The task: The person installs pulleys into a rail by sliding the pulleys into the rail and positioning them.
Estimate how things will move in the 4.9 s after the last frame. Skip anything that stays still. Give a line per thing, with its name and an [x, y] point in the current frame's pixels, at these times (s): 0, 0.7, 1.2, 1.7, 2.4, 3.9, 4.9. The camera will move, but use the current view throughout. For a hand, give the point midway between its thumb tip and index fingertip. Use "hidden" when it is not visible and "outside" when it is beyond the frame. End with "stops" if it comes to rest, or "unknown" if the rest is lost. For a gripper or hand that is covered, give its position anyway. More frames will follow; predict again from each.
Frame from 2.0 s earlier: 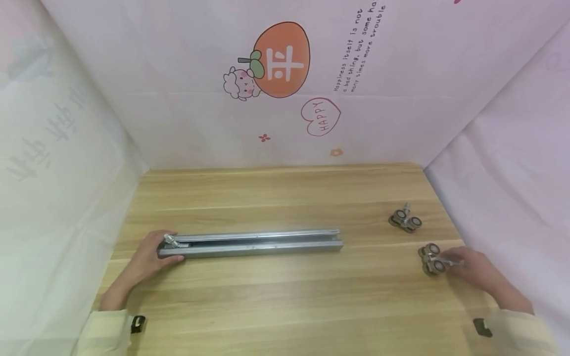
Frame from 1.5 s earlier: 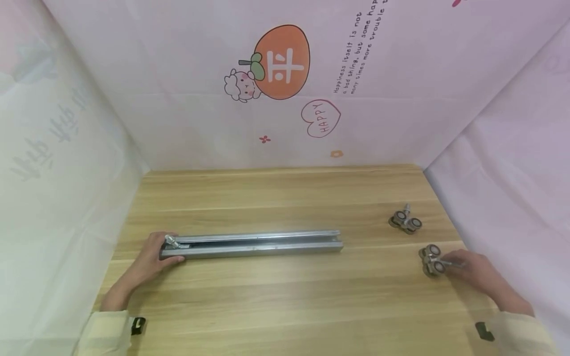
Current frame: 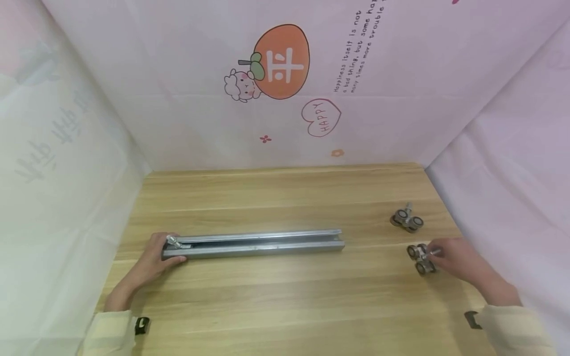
four-wheel metal pulley with bolt: [422, 258] [422, 259] [422, 258] [417, 254] [396, 244] [354, 238] [349, 239]
right hand: [432, 257] [429, 257] [429, 257] [426, 253] [408, 244] [367, 238] [356, 239]

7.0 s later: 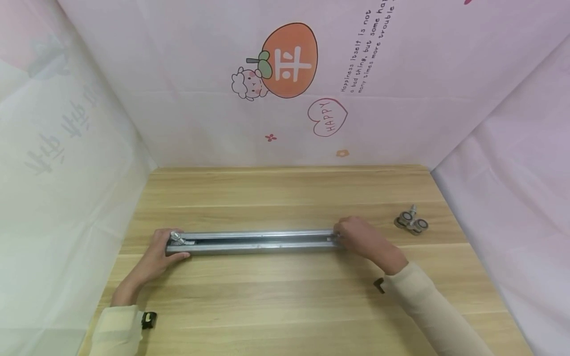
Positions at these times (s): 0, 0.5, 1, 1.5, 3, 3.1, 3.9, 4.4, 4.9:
four-wheel metal pulley with bolt: [335, 240] [328, 240] [321, 240] [316, 240] [294, 241] [293, 240] [287, 241] [283, 241] [278, 241]

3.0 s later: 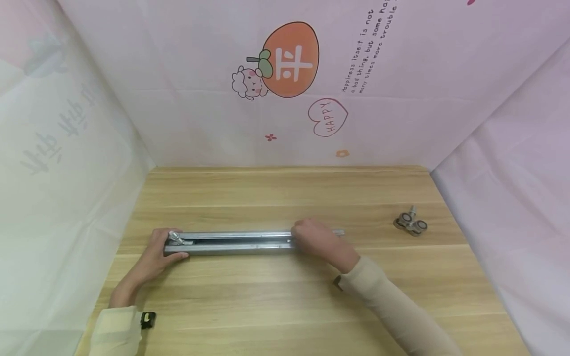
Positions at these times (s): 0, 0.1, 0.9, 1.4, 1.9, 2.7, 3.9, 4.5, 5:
four-wheel metal pulley with bolt: [293, 241] [292, 241] [287, 242] [282, 241] [277, 242] [268, 242] [254, 242] [251, 241] [248, 241]
right hand: [302, 240] [302, 240] [298, 239] [294, 239] [287, 239] [279, 240] [265, 240] [262, 240] [260, 240]

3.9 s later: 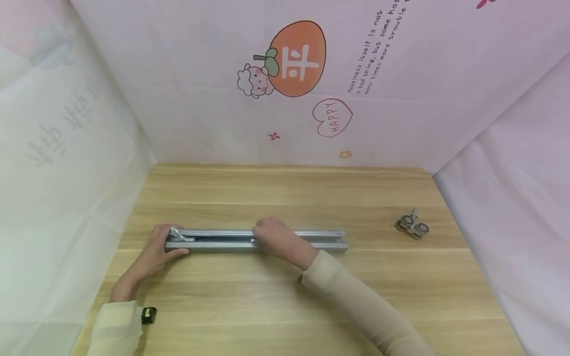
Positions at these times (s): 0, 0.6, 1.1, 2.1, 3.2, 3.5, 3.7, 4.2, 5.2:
right hand: [267, 239] [264, 238] [261, 238] [254, 244] [368, 198] [399, 198] [412, 201] [419, 214] [423, 211]

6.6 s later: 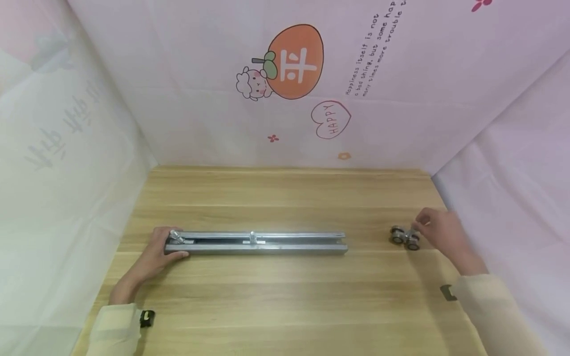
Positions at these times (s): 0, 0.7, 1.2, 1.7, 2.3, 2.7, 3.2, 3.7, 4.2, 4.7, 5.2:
four-wheel metal pulley with bolt: [405, 237] [404, 238] [403, 237] [402, 238] [395, 238] [382, 240] [367, 242] [356, 243] [353, 243] [350, 242] [342, 241]
right hand: [420, 223] [416, 229] [410, 234] [411, 234] [405, 235] [393, 237] [378, 240] [367, 241] [361, 239] [356, 239] [348, 240]

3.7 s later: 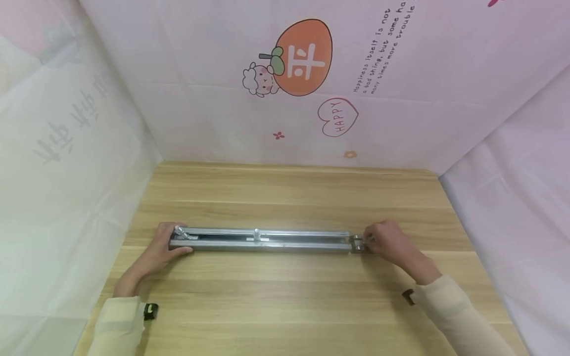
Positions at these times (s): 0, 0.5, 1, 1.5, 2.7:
four-wheel metal pulley with bolt: [361, 243] [358, 243] [355, 242] [347, 240] [332, 240]
right hand: [372, 241] [367, 239] [362, 239] [353, 240] [338, 239]

